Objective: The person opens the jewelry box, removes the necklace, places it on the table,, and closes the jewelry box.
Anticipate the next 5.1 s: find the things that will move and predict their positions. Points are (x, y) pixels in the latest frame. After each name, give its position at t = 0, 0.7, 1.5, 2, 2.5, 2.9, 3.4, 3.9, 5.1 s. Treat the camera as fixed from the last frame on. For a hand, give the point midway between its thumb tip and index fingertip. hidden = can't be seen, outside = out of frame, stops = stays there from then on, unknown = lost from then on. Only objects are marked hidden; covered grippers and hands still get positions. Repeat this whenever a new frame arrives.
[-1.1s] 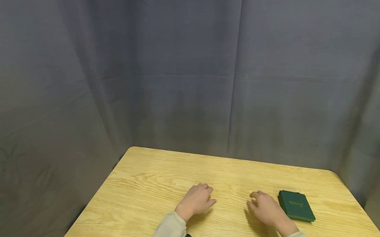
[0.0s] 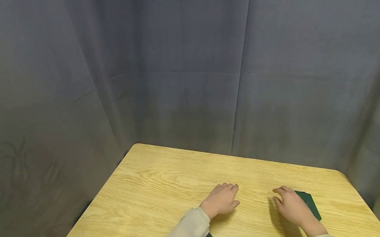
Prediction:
green jewelry box lid with gold lettering: (309, 203) (309, 203) (309, 203) (302, 205) (301, 206) (302, 205) (301, 205) (298, 206) (288, 207)
green jewelry box base with black lining: (311, 209) (311, 209) (311, 209) (303, 210) (303, 211) (304, 210) (302, 210) (298, 211) (289, 213)
left hand: (236, 190) (255, 197) (279, 209) (289, 217) (290, 215) (291, 211) (289, 207) (287, 206) (277, 205)
right hand: (268, 192) (278, 193) (294, 192) (295, 193) (294, 193) (292, 193) (292, 193) (291, 194) (283, 196)

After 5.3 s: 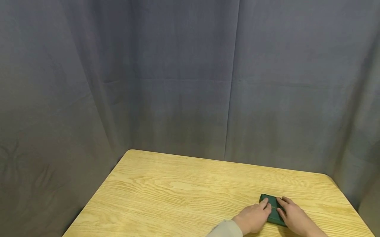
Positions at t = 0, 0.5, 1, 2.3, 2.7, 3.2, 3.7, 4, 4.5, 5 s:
green jewelry box lid with gold lettering: (274, 209) (264, 207) (254, 206) (233, 205) (229, 206) (222, 206) (217, 207) (214, 207) (210, 207) (209, 206)
green jewelry box base with black lining: (274, 213) (264, 212) (254, 210) (233, 210) (229, 210) (222, 211) (217, 211) (214, 211) (210, 211) (209, 211)
left hand: (266, 208) (257, 207) (248, 206) (228, 207) (224, 208) (219, 208) (213, 207) (211, 208) (206, 209) (206, 204)
right hand: (271, 199) (262, 198) (254, 198) (234, 197) (230, 197) (224, 197) (219, 197) (216, 198) (212, 198) (210, 200)

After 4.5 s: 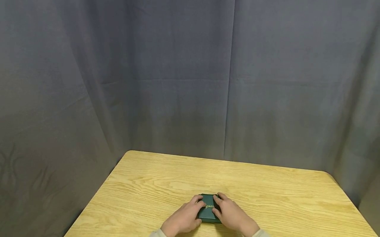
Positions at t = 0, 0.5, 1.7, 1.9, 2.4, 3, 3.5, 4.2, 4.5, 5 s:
green jewelry box lid with gold lettering: (210, 207) (208, 206) (208, 207) (209, 207) (211, 205) (213, 200) (214, 200) stops
green jewelry box base with black lining: (210, 211) (208, 211) (208, 212) (209, 212) (211, 210) (213, 206) (213, 205) stops
left hand: (205, 209) (206, 204) (201, 202) (202, 202) (204, 200) (206, 195) (207, 194) stops

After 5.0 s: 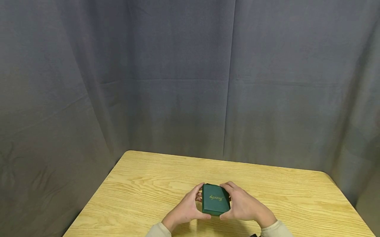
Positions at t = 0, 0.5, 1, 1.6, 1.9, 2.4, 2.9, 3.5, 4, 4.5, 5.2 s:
green jewelry box base with black lining: (216, 203) (215, 203) (216, 203) (215, 203) (215, 203) (217, 205) (218, 205) (217, 204) (216, 204) (216, 204) (208, 203)

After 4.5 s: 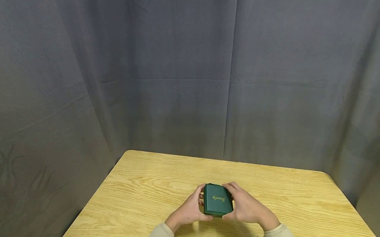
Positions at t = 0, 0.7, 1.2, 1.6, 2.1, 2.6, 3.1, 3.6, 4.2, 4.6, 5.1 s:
green jewelry box lid with gold lettering: (218, 199) (221, 200) (223, 200) (225, 201) (229, 201) (232, 202) (235, 201) (238, 202) (244, 201) (252, 203) (260, 206)
green jewelry box base with black lining: (217, 204) (208, 203) (208, 203) (208, 204) (210, 204) (211, 205) (212, 204) (212, 204) (210, 204) (210, 206) (209, 208)
left hand: (210, 194) (212, 196) (211, 197) (211, 197) (210, 198) (209, 198) (208, 198) (207, 198) (205, 198) stops
right hand: (219, 196) (222, 197) (224, 197) (227, 198) (229, 198) (232, 198) (236, 198) (239, 198) (244, 198) (251, 199) (259, 203)

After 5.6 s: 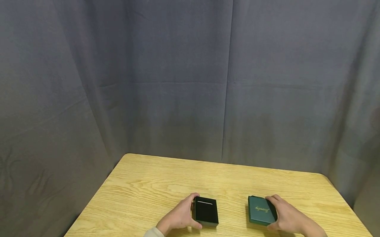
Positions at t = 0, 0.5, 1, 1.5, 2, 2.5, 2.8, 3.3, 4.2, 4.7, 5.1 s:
green jewelry box lid with gold lettering: (262, 210) (264, 211) (268, 213) (270, 215) stops
right hand: (261, 207) (263, 208) (267, 210) (269, 211) (270, 212) (270, 213) (270, 214) (269, 213) (249, 203) (233, 203) (222, 203)

